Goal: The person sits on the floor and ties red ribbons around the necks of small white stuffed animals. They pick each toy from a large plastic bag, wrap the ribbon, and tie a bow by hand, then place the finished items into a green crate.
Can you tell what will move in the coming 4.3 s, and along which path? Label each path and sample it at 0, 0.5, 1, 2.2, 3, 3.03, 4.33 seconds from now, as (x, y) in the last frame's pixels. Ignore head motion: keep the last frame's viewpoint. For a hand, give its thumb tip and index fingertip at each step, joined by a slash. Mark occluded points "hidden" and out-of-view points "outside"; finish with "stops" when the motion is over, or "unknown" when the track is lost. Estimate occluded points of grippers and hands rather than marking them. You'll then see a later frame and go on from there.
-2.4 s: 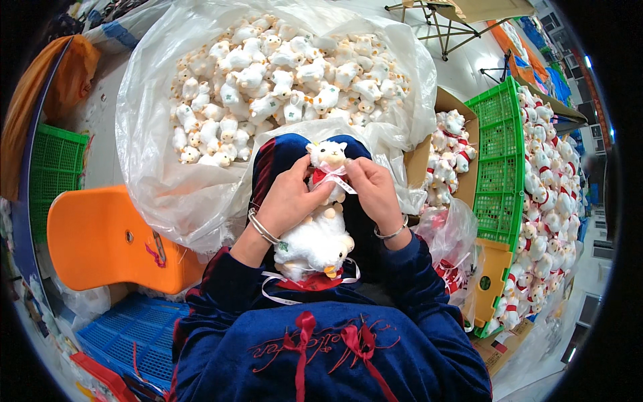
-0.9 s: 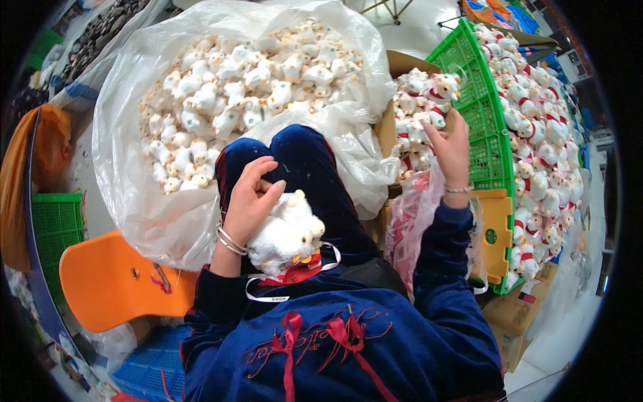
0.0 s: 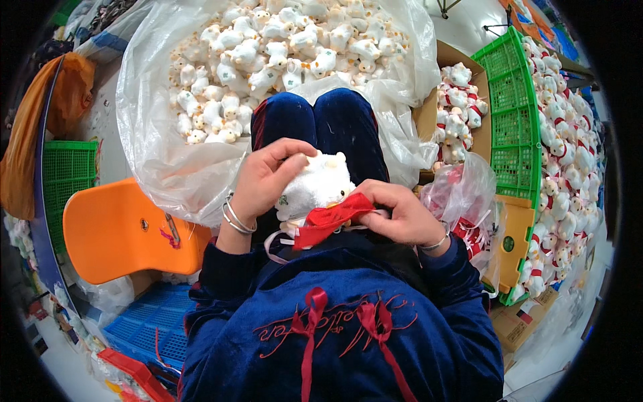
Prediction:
white plush toy: (323, 181) (330, 197) (303, 195) (370, 163) (347, 151) (346, 151) (319, 127)
red cape with pale ribbon ties: (332, 218) (337, 158) (316, 134) (350, 136) (336, 125) (335, 125) (336, 109)
left hand: (299, 162)/(314, 152) (309, 173)/(318, 157) (286, 145)/(292, 141) (336, 171)/(346, 150) (322, 151)/(327, 135) (322, 152)/(327, 135) (320, 124)/(311, 127)
right hand: (359, 219)/(351, 211) (349, 159)/(349, 157) (336, 224)/(323, 191) (371, 166)/(371, 139) (367, 132)/(357, 132) (369, 130)/(357, 128) (331, 113)/(331, 115)

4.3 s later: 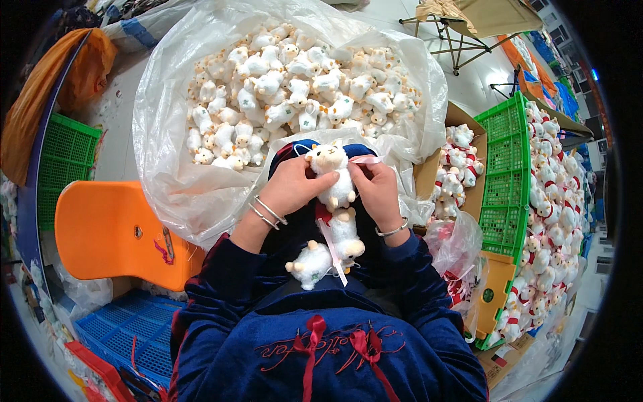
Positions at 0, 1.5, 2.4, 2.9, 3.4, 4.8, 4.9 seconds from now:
red cape with pale ribbon ties: (354, 164) (331, 162) (333, 157) (333, 156) (338, 152) (342, 143) (341, 144)
left hand: (337, 176)/(325, 175) (333, 164)/(327, 169) (337, 165)/(335, 161) (330, 150)/(337, 157) (338, 155)/(335, 155) (352, 155)/(352, 155) (352, 155)/(353, 153)
right hand: (347, 166)/(346, 167) (350, 160)/(351, 163) (347, 161)/(349, 163) (346, 159)/(348, 161) (356, 148)/(352, 151) (349, 142)/(341, 146) (348, 141)/(339, 145)

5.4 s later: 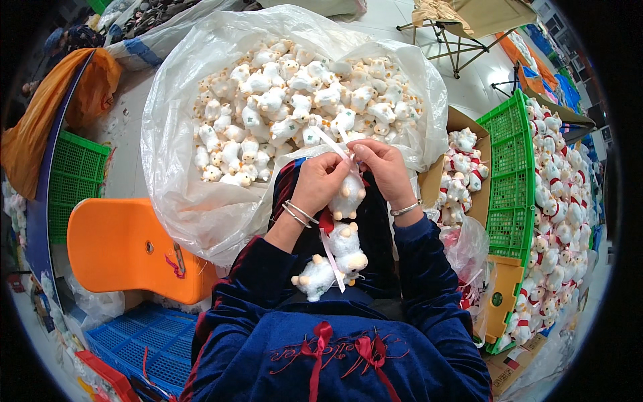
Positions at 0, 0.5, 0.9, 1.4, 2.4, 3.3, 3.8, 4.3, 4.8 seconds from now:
red cape with pale ribbon ties: (349, 158) (350, 164) (351, 164) (347, 169) (351, 167) (349, 170) (349, 172) (353, 178) (341, 185)
left hand: (348, 164)/(347, 169) (342, 164)/(343, 161) (343, 168)/(343, 165) (341, 164)/(341, 163) (344, 166)/(341, 166) (349, 168)/(344, 168) (349, 178)/(347, 174) (347, 188)/(344, 183) (333, 191)/(332, 190)
right hand: (355, 148)/(348, 146) (368, 145)/(363, 141) (375, 141)/(371, 130) (361, 176)/(357, 177) (360, 171)/(361, 180) (351, 171)/(355, 167) (351, 173)/(351, 169) (377, 163)/(373, 175) (374, 155)/(371, 172)

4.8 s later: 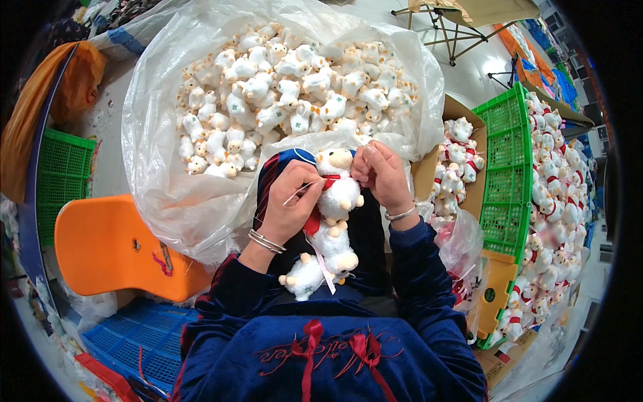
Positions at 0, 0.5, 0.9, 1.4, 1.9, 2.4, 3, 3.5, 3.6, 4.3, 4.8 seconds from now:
white plush toy: (338, 186) (329, 192) (325, 189) (327, 190) (321, 193) (321, 194) (320, 192) (322, 192) (323, 192) stops
red cape with pale ribbon ties: (331, 180) (330, 187) (330, 189) (328, 189) (315, 189) (322, 189) (316, 187) (321, 183) (319, 185) (325, 181) (329, 182)
left hand: (321, 186)/(320, 185) (329, 184)/(332, 176) (335, 210)/(338, 205) (324, 201)/(320, 193) (289, 176)/(301, 205) (321, 189)/(318, 197) (304, 197)/(302, 199) (313, 184)/(307, 191) (311, 176)/(301, 192) (324, 188)/(313, 198) (331, 184)/(325, 188)
right hand: (366, 147)/(363, 166) (328, 188)/(332, 174) (332, 192)/(335, 186) (347, 186)/(343, 179) (330, 196)/(337, 189) (325, 198)/(333, 189) (333, 192)/(337, 188) (334, 187)/(336, 183) (334, 187)/(336, 183) (337, 179)/(340, 179) (333, 184)/(338, 185)

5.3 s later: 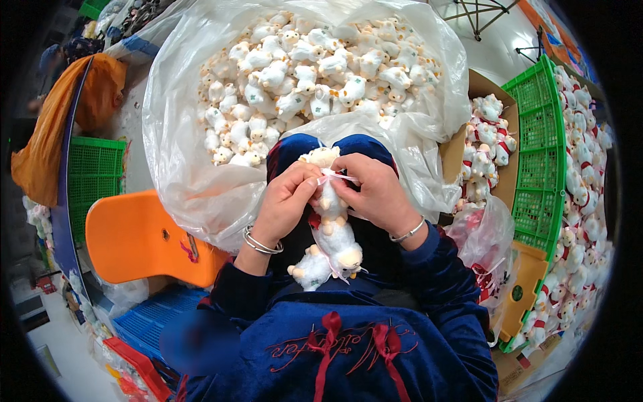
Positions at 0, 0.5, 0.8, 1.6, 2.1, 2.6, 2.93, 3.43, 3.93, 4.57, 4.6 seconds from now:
red cape with pale ribbon ties: (329, 175) (324, 176) (333, 174) (335, 170) (347, 171) stops
left hand: (314, 180)/(321, 187) (320, 185)/(322, 187) (330, 180)/(324, 184) (335, 180)/(332, 178) (340, 179)/(339, 171) (338, 178)/(338, 172) (337, 178)/(338, 173) (340, 176)/(339, 170) (339, 177)/(339, 170) stops
right hand: (336, 182)/(338, 174) (330, 177)/(333, 171) (339, 176)/(340, 173) (341, 169)/(346, 171) (358, 150)/(355, 163) (402, 140)/(396, 144) (359, 180)/(356, 173) (347, 173)/(343, 166) (347, 169)/(347, 167) (346, 162)/(345, 162) (345, 163)/(344, 162)

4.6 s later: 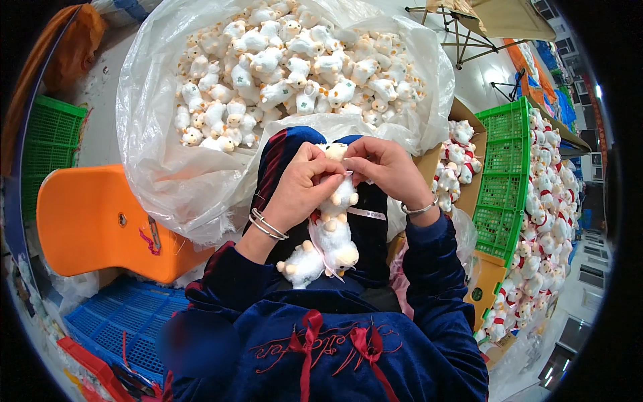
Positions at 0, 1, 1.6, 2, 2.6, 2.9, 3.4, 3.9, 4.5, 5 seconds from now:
left hand: (339, 180)/(342, 173) (341, 179)/(344, 173) (342, 172)/(337, 166) (344, 168)/(339, 165) (343, 167)/(339, 167) (341, 167)/(337, 167) (341, 168)/(337, 166) (341, 169)/(337, 168) stops

